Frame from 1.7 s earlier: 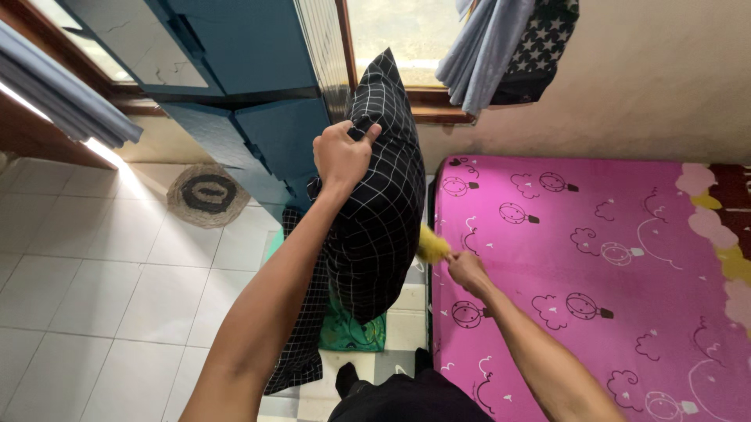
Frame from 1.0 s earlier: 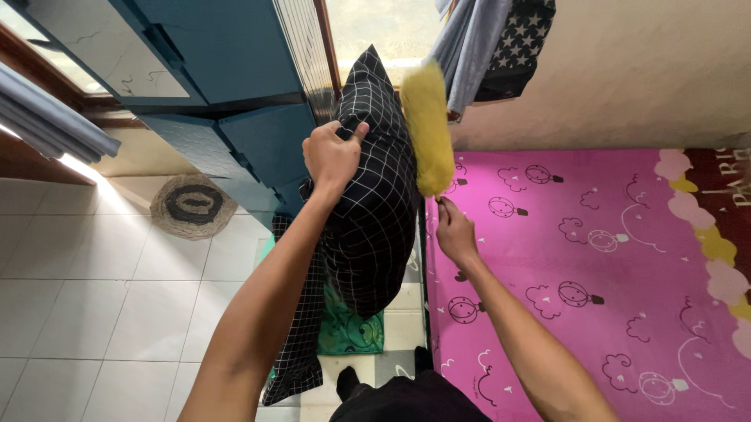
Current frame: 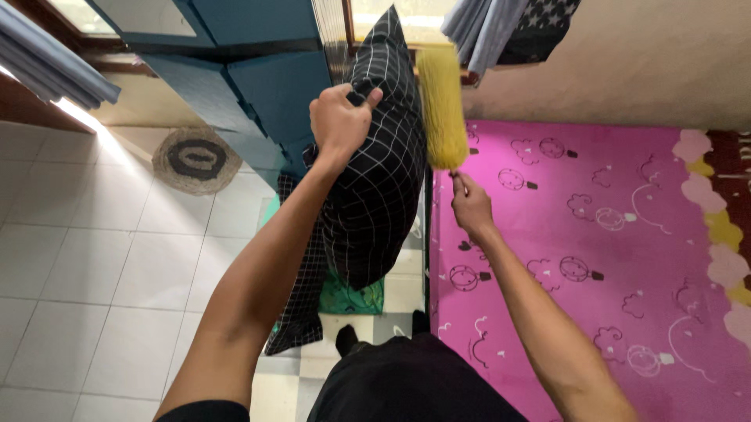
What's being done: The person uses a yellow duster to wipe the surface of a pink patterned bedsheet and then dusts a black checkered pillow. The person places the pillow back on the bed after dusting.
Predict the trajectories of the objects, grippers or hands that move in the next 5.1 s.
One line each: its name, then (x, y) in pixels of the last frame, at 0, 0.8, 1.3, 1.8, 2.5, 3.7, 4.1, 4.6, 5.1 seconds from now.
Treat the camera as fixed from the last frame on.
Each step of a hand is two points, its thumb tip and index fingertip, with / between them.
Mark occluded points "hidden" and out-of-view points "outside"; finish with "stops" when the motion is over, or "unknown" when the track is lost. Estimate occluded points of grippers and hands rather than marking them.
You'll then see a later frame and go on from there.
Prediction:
black checkered pillow: (375, 158) (371, 172) (434, 253) (487, 320) (488, 317) (469, 286) (472, 302) (498, 323) (496, 315)
yellow duster: (444, 111) (431, 227) (478, 316) (515, 387) (623, 332) (640, 256) outside outside outside
left hand: (382, 89)/(356, 100) (392, 111)/(370, 117) (487, 204)/(456, 195) (556, 293)/(522, 269) (556, 293)/(523, 269) (541, 240)/(509, 229) (522, 224)/(500, 196) (471, 323)/(512, 240) (566, 265)/(554, 245)
right hand: (456, 183)/(452, 177) (442, 253)/(440, 248) (465, 342)/(466, 336) (502, 414)/(506, 403) (526, 385)/(530, 372) (470, 304)/(510, 316) (551, 315)/(568, 323) (667, 314)/(672, 313) (691, 355)/(680, 361)

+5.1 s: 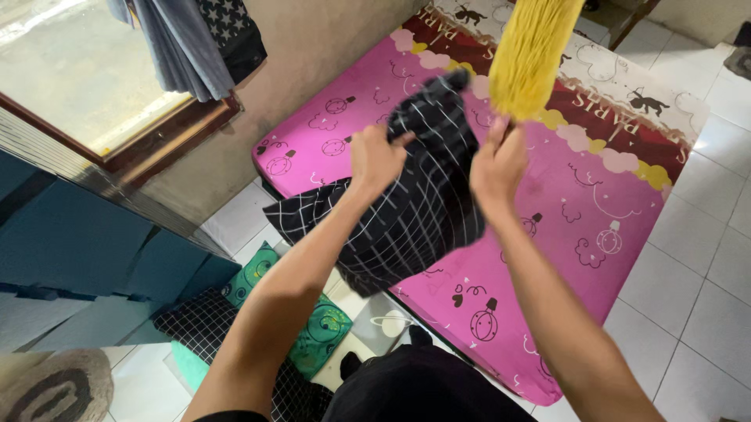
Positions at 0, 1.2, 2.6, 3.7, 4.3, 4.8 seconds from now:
black checkered pillow: (405, 199) (324, 161) (326, 186) (334, 193) (339, 191) (346, 199)
yellow duster: (530, 56) (381, 155) (395, 94) (387, 97) (409, 82) (423, 38)
left hand: (408, 133)/(393, 130) (307, 95)/(297, 119) (328, 134)/(303, 144) (339, 142)/(317, 146) (345, 146)/(321, 151) (350, 161)/(324, 165)
right hand: (495, 125)/(497, 135) (394, 240)/(389, 241) (415, 177)/(416, 200) (420, 186)/(418, 201) (404, 175)/(422, 191) (367, 139)/(388, 112)

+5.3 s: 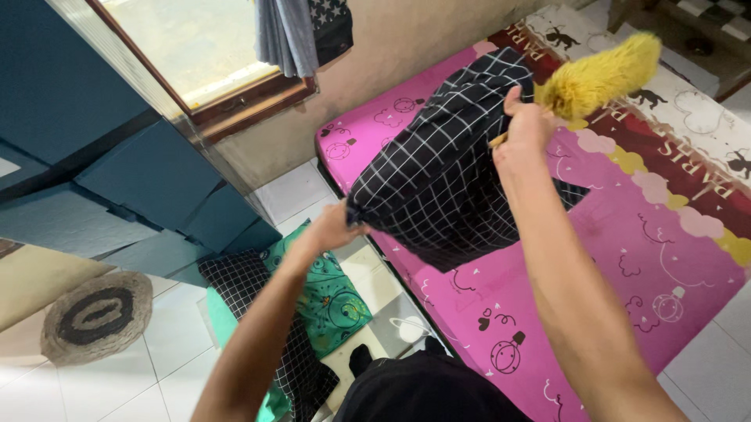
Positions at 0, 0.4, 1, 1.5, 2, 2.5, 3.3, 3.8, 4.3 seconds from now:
black checkered pillow: (452, 170) (469, 158) (447, 226) (409, 212) (396, 159) (406, 193) (423, 202) (421, 256) (453, 175)
yellow duster: (596, 80) (616, 75) (615, 94) (473, 235) (466, 182) (458, 165) (622, 68) (459, 116) (516, 53)
left hand: (375, 227)/(365, 207) (405, 190)/(362, 132) (473, 176)/(437, 192) (443, 134)/(411, 153) (430, 75)/(395, 109) (444, 103)/(408, 128) (442, 167)/(416, 145) (429, 183)/(416, 169) (426, 123)/(417, 117)
right hand: (509, 101)/(524, 87) (551, 116)/(563, 96) (564, 134)/(557, 148) (476, 279)/(472, 271) (458, 256)/(454, 261) (463, 242)/(459, 257) (501, 182)/(554, 152) (475, 215)/(488, 190) (491, 147)/(501, 145)

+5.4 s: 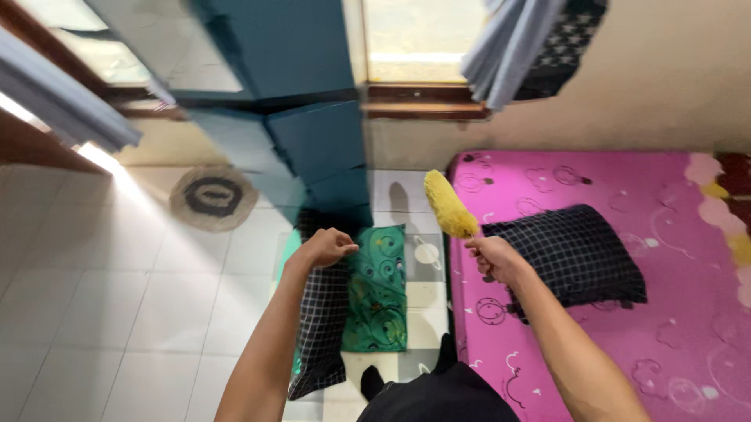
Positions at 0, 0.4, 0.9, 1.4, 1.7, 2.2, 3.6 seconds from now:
yellow duster: (451, 206) (385, 216) (363, 225) (357, 229) (335, 218) (291, 221) (314, 260)
long black checkered bolster: (322, 311) (322, 311) (322, 311) (322, 311) (322, 311) (322, 311) (296, 298)
left hand: (355, 249)/(352, 247) (311, 257)/(310, 255) (299, 260)/(300, 257) (298, 258)/(298, 256) (287, 261)/(287, 261) (275, 260)/(277, 264) (304, 266)/(301, 267)
right hand: (467, 242)/(473, 251) (413, 248)/(412, 258) (392, 247)/(390, 255) (388, 248)/(385, 255) (369, 235)/(369, 242) (336, 236)/(336, 242) (353, 266)/(355, 266)

